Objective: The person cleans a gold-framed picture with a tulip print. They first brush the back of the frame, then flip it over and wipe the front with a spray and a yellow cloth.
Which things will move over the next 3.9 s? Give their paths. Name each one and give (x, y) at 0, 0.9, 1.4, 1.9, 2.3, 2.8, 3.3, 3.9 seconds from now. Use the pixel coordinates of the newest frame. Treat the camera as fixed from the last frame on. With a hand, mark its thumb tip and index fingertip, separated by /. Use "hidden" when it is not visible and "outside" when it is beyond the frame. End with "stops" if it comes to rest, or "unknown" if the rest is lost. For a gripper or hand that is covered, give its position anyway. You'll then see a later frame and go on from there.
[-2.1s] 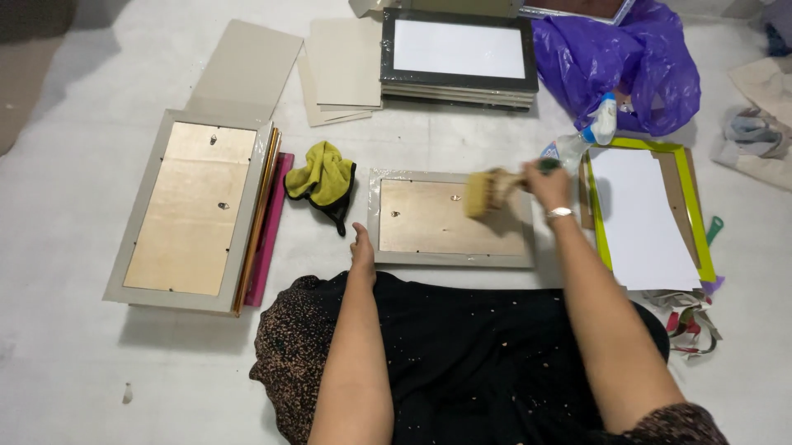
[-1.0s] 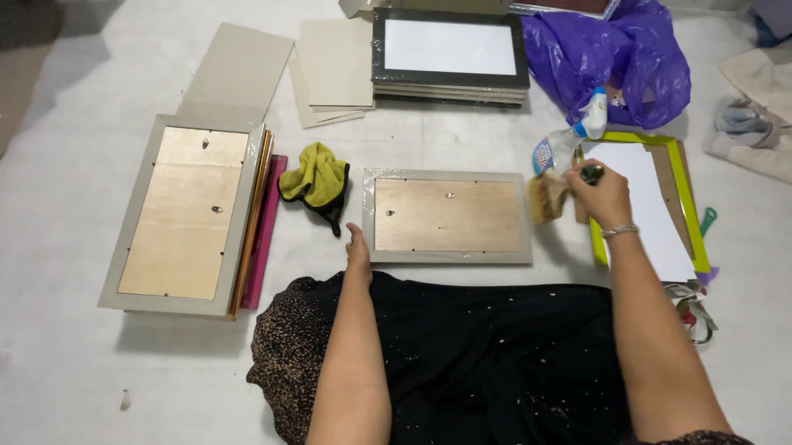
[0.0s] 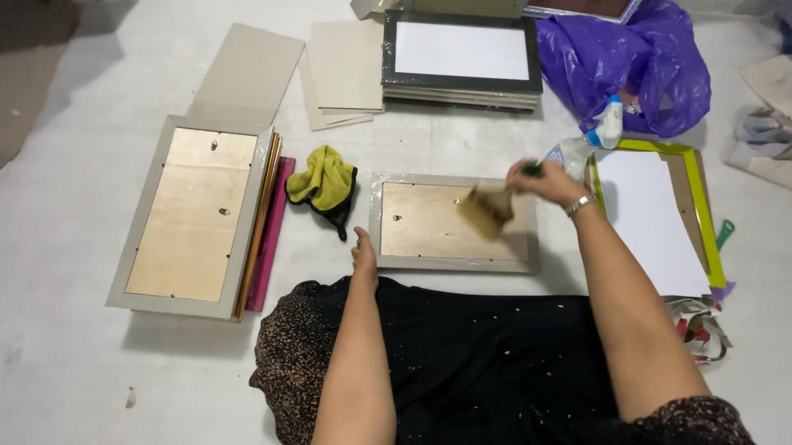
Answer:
wide wooden paintbrush: (497, 203) (419, 229) (400, 239) (395, 191) (444, 182) (461, 201) (548, 222) (437, 241)
left hand: (357, 227)/(364, 240) (351, 223)/(364, 240) (347, 223)/(370, 233) (346, 225)/(371, 233) (347, 223)/(374, 232) (351, 227)/(373, 238) (351, 229)/(371, 238) (341, 229)/(370, 235)
right hand: (504, 181)/(509, 182) (425, 209)/(423, 202) (399, 214)/(398, 210) (400, 172)/(402, 169) (458, 163)/(463, 165) (482, 186)/(487, 185) (565, 206)/(574, 217) (457, 227)/(461, 224)

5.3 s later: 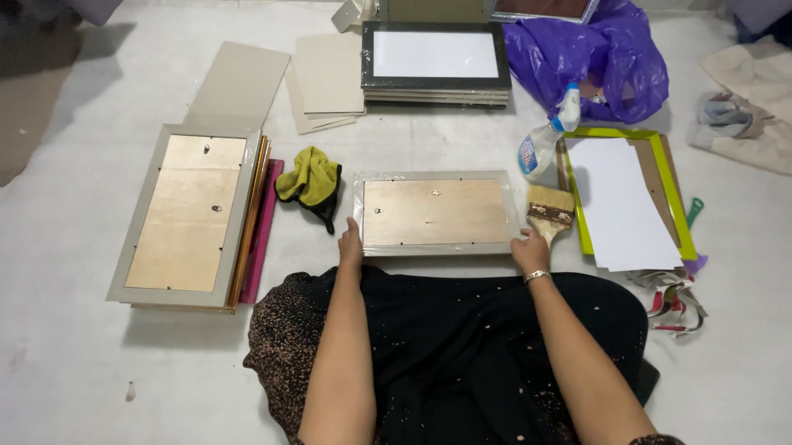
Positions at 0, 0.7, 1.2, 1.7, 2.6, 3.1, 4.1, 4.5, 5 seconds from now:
gold-framed tulip picture: (434, 213) (442, 223) (448, 197) (445, 194) (442, 200) (436, 201) (427, 197) (433, 202) (433, 202)
wide wooden paintbrush: (549, 219) (549, 219) (549, 219) (549, 219) (549, 219) (549, 219) (527, 212) (515, 224) (396, 215)
left hand: (351, 213)/(357, 228) (363, 212)/(343, 236) (325, 181)/(345, 196) (352, 218)/(346, 203) (365, 218)/(363, 209) (362, 218)/(352, 213) (381, 223)/(358, 216) (356, 233)/(333, 232) (349, 215)/(311, 231)
right hand: (514, 240)/(522, 233) (536, 240)/(537, 239) (560, 190)/(544, 190) (514, 215)/(513, 213) (517, 221)/(520, 218) (508, 230)/(516, 222) (522, 213)/(531, 215) (515, 215)/(520, 222) (391, 214)/(395, 205)

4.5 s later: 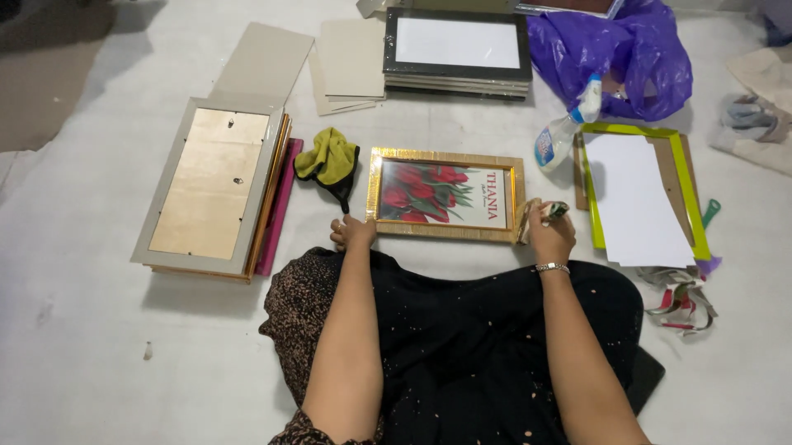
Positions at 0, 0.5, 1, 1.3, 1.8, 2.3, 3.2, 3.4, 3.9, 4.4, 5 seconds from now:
wide wooden paintbrush: (535, 216) (416, 206) (492, 181) (530, 166) (405, 139) (378, 140) (446, 177) (372, 172) (532, 202) (388, 194) (548, 198)
left hand: (371, 219)/(347, 217) (364, 201)/(326, 215) (373, 198)/(320, 207) (376, 197)/(321, 204) (361, 199)/(323, 210) (359, 197)/(323, 210) (361, 195)/(322, 208) (356, 195)/(323, 209) (353, 197)/(323, 211) stops
right hand: (535, 207)/(539, 215) (409, 200)/(413, 191) (485, 166)/(501, 172) (517, 152)/(526, 161) (398, 123)/(402, 129) (372, 132)/(371, 130) (439, 173)/(444, 159) (364, 165)/(365, 158) (527, 194)/(535, 189) (379, 193)/(380, 185) (537, 193)/(536, 190)

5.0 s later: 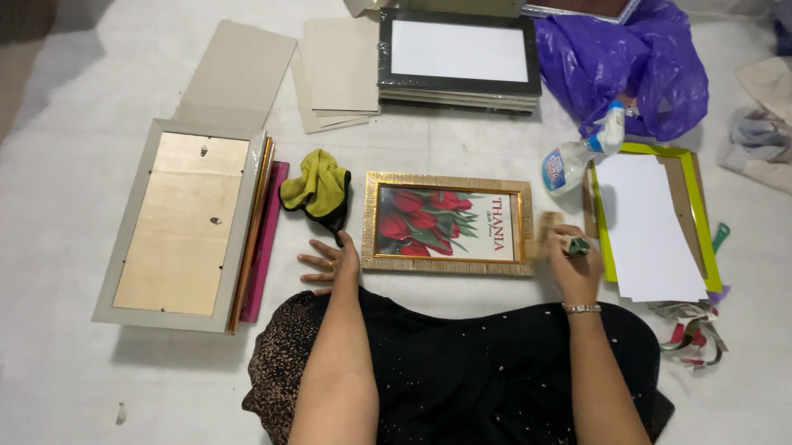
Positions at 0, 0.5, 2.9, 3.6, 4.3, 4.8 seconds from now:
wide wooden paintbrush: (557, 240) (404, 189) (495, 247) (543, 167) (560, 213) (378, 238)
right hand: (547, 238)/(546, 234) (396, 184)/(406, 185) (509, 240)/(506, 238) (539, 180)/(545, 177) (551, 219)/(555, 211) (375, 247)/(376, 231)

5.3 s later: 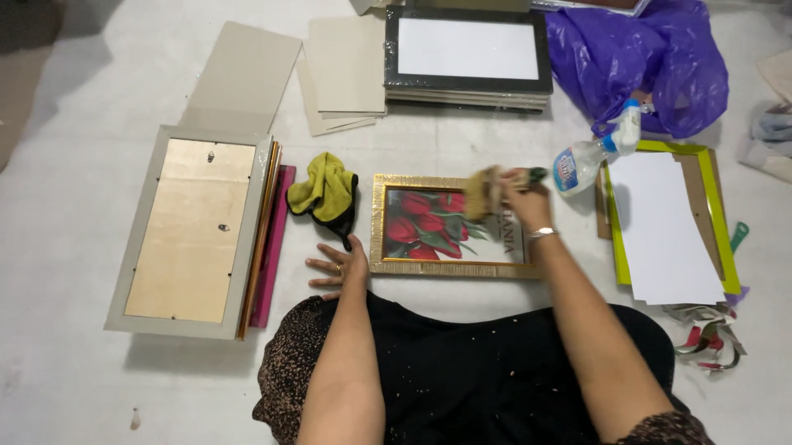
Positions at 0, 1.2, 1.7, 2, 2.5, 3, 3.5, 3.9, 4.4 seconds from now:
wide wooden paintbrush: (497, 188) (520, 238) (404, 249) (431, 247) (600, 217) (582, 232) (580, 225) stops
clear spray bottle: (590, 157) (590, 157) (590, 157) (590, 157) (590, 157) (590, 157) (586, 152) (582, 207) (527, 243)
right hand: (495, 180)/(504, 179) (521, 240)/(527, 241) (404, 255)/(404, 249) (423, 230)/(438, 241) (583, 243)/(585, 225) (582, 231)/(579, 226) (583, 133)/(606, 132) (570, 166)/(571, 161) (491, 229)/(500, 229)

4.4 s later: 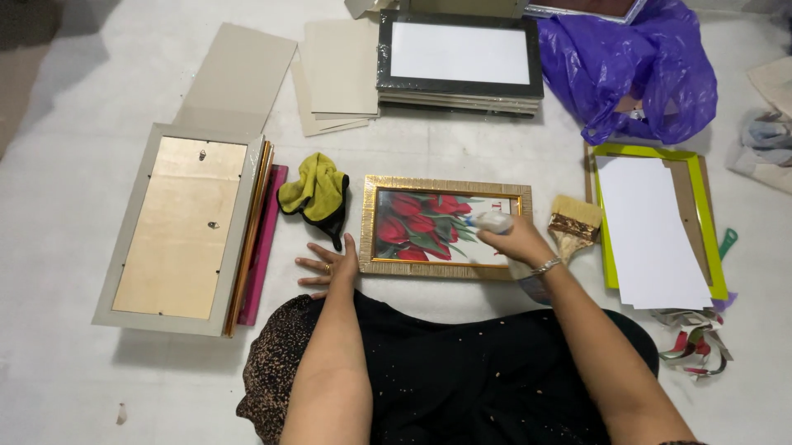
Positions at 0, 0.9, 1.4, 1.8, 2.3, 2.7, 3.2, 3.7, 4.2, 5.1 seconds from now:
clear spray bottle: (516, 251) (580, 161) (573, 163) stops
yellow cloth with black trim: (314, 193) (314, 193) (314, 193) (316, 192) (398, 202) (395, 235) (490, 243) (405, 246) (490, 247) (421, 227)
left hand: (347, 233)/(309, 246) (354, 235)/(309, 245) (357, 246)/(311, 244) (352, 247)/(311, 246) (358, 247)/(313, 246) (356, 246)/(312, 245) (359, 243)/(313, 246) (353, 238)/(314, 247) stops
right hand: (481, 236)/(491, 236) (585, 138)/(621, 132) (431, 199)/(431, 186) (312, 210)/(286, 185) (406, 210)/(393, 192) (376, 264)/(377, 240) (494, 257)/(490, 236) (397, 266)/(394, 236) (489, 266)/(489, 242) (425, 249)/(413, 218)

